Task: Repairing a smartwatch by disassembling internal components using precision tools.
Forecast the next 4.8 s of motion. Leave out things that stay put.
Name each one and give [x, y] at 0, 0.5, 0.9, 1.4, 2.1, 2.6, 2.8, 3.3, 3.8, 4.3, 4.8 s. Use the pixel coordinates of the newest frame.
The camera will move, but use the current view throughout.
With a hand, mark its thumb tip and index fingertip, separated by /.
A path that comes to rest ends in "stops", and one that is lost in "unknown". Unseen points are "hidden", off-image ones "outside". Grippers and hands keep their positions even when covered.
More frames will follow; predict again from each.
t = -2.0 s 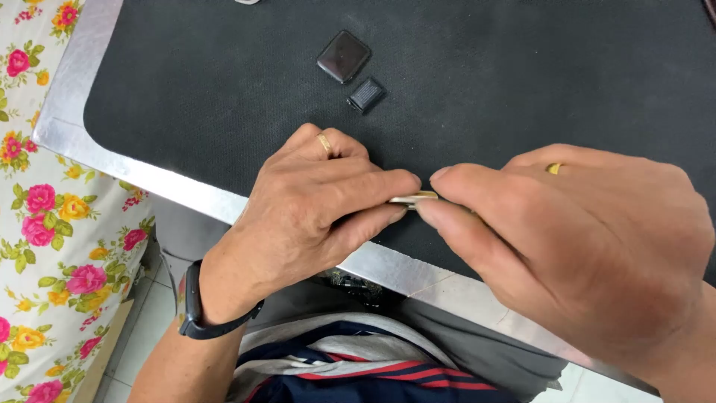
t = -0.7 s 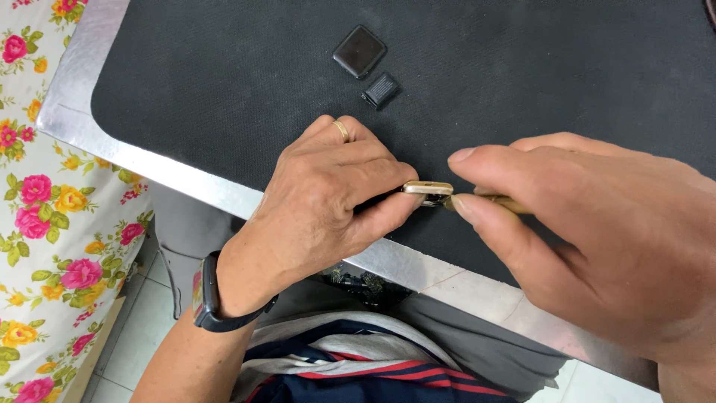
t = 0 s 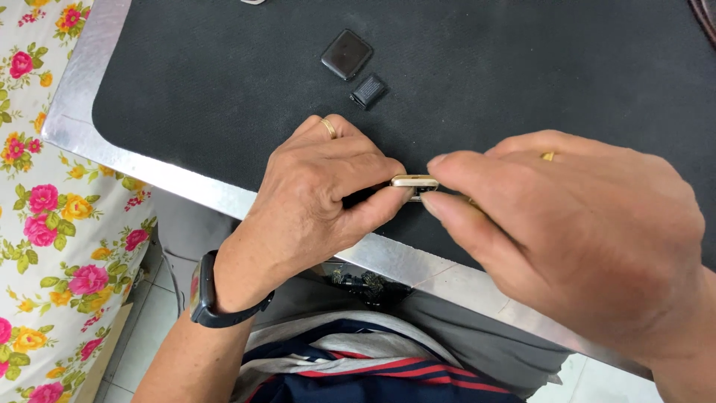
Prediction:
gold smartwatch case: [415, 186] [416, 188] [412, 201] [399, 184] [409, 191] [408, 188] [405, 181] [406, 198] [412, 186] stops
brass precision screwdriver: [472, 203] [457, 194] hidden hidden hidden hidden hidden hidden [453, 190] stops
left hand: [408, 173]/[403, 188] [405, 175]/[391, 203] [414, 176]/[388, 202] [404, 176]/[396, 196] [404, 176]/[380, 206] [401, 174]/[384, 205] [400, 173]/[381, 200] [401, 173]/[381, 200] [402, 173]/[381, 203] [409, 190]/[425, 175] [406, 183]/[421, 175]
right hand: [448, 189]/[446, 179] [461, 202]/[417, 158] [430, 177]/[455, 210] [425, 175]/[447, 207] [417, 150]/[427, 180] [432, 189]/[381, 158] [412, 175]/[423, 187] [428, 152]/[424, 180] [441, 171]/[417, 163] [432, 179]/[415, 174] [432, 167]/[411, 166]

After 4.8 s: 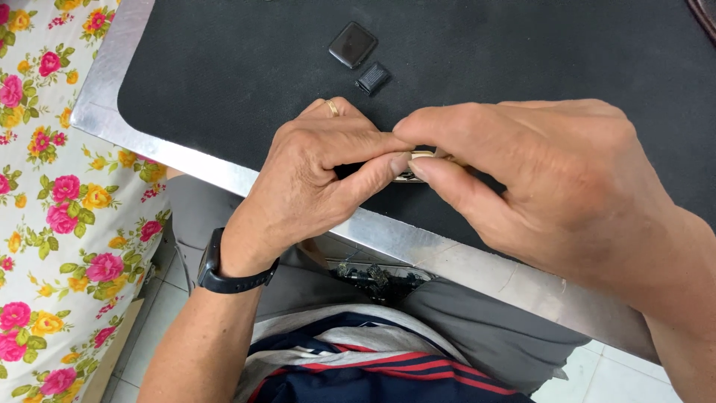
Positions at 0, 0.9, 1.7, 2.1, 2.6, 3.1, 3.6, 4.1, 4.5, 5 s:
gold smartwatch case: [413, 165] [414, 165] [399, 180] [404, 179] [409, 177] [402, 181] stops
brass precision screwdriver: [456, 160] hidden hidden hidden hidden hidden hidden hidden hidden [418, 180]
left hand: [408, 158]/[423, 152] [409, 157]/[424, 149] [406, 160]/[393, 186] [404, 156]/[386, 189] [410, 161]/[396, 181] [405, 168]/[420, 154] [399, 154]/[356, 191] [405, 160]/[420, 154] [408, 166]/[420, 164] [407, 159]/[415, 171]
right hand: [432, 140]/[412, 138] [427, 144]/[409, 145] [412, 160]/[402, 146] [416, 151]/[375, 164] [442, 172]/[373, 149] [393, 149]/[400, 150] [417, 164]/[364, 162] [410, 162]/[372, 146] [419, 154]/[390, 146] [398, 180]/[385, 161]

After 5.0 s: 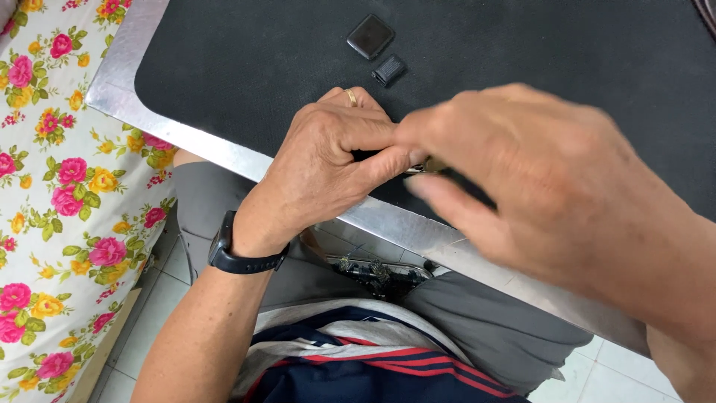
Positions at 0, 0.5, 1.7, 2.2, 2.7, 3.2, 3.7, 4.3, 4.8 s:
gold smartwatch case: [418, 167] [423, 165] [427, 158] [423, 167] [436, 154] [430, 152] [425, 155] [429, 160] [429, 165]
brass precision screwdriver: [436, 166] hidden [463, 154] [473, 156] [483, 158] [479, 162] [536, 130] [533, 122] [533, 122]
left hand: [423, 147]/[430, 160] [423, 155]/[431, 148] [423, 155]/[435, 148] [425, 132]/[420, 125] [431, 132]/[403, 156] [429, 133]/[405, 143] [426, 185]/[423, 126] [425, 173]/[438, 126] [419, 175]/[443, 136]
right hand: [415, 166]/[405, 146] [434, 133]/[410, 128] [443, 145]/[425, 130] [442, 133]/[447, 150] [467, 143]/[450, 123] [462, 160]/[445, 126] [513, 99]/[494, 75] [506, 116]/[486, 64] [512, 120]/[480, 64]

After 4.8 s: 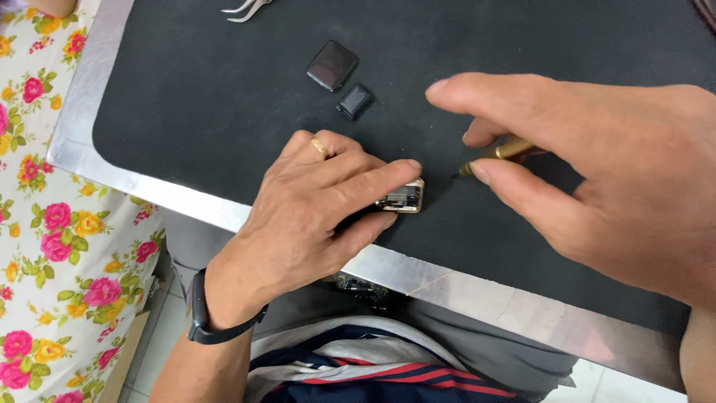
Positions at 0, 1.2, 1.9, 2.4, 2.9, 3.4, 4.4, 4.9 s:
gold smartwatch case: [403, 196] [394, 181] [403, 164] [398, 165] [393, 162] [396, 160] stops
brass precision screwdriver: [506, 151] hidden [509, 156] [489, 150] [478, 142] [481, 144] [460, 151] [462, 152]
left hand: [395, 204]/[413, 167] [377, 186]/[390, 167] [402, 186]/[408, 130] [401, 190]/[406, 131] [398, 186]/[396, 101] [396, 185]/[387, 92] [399, 178]/[389, 94] [400, 180]/[389, 99]
right hand: [484, 148]/[442, 91] [471, 142]/[445, 130] [488, 151]/[475, 106] [477, 136]/[465, 108] [481, 138]/[454, 94] [473, 140]/[472, 99] [462, 146]/[456, 120] [457, 145]/[456, 115]

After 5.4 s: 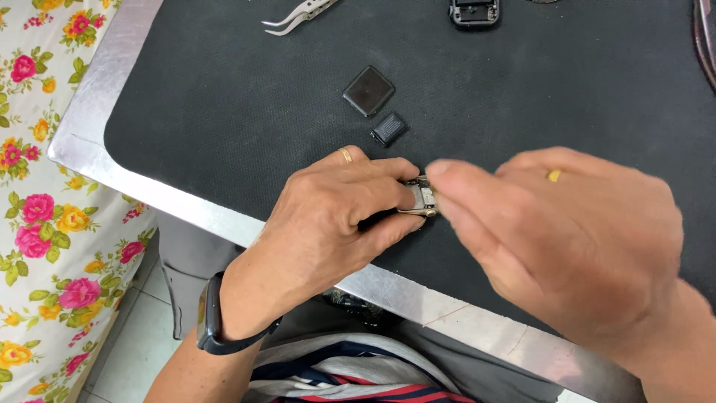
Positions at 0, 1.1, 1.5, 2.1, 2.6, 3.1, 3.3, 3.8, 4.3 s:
brass precision screwdriver: hidden hidden [459, 188] [453, 191] [437, 192] [448, 186] [452, 186] [464, 185] [540, 176]
left hand: [422, 217]/[413, 212] [414, 213]/[413, 203] [409, 217]/[410, 202] stops
right hand: [459, 176]/[453, 180] [465, 195]/[406, 167] [496, 171]/[471, 165] [488, 175]/[467, 187] [455, 189]/[451, 188] [443, 188]/[438, 166] [451, 185]/[421, 161] [449, 176]/[440, 149] [509, 150]/[517, 118]

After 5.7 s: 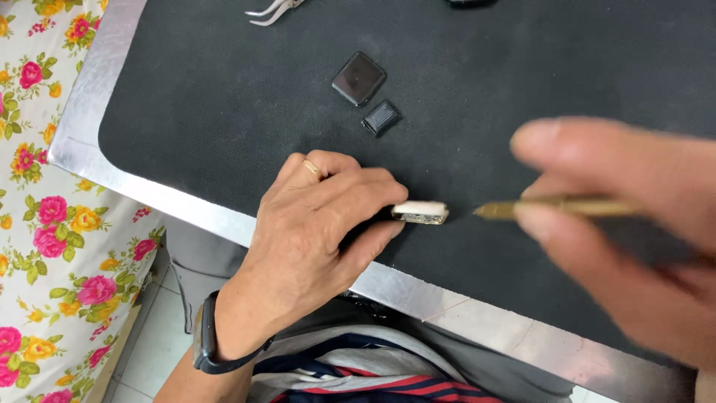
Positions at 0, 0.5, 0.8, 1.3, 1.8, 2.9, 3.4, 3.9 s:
brass precision screwdriver: hidden hidden hidden [437, 226] [444, 219] [449, 201] hidden hidden
left hand: [402, 216]/[403, 193] [400, 212]/[415, 197] [403, 218]/[417, 198] [406, 221]/[419, 197] [406, 220]/[421, 198] [406, 212]/[419, 194] [408, 217]/[412, 202] [405, 213]/[421, 191]

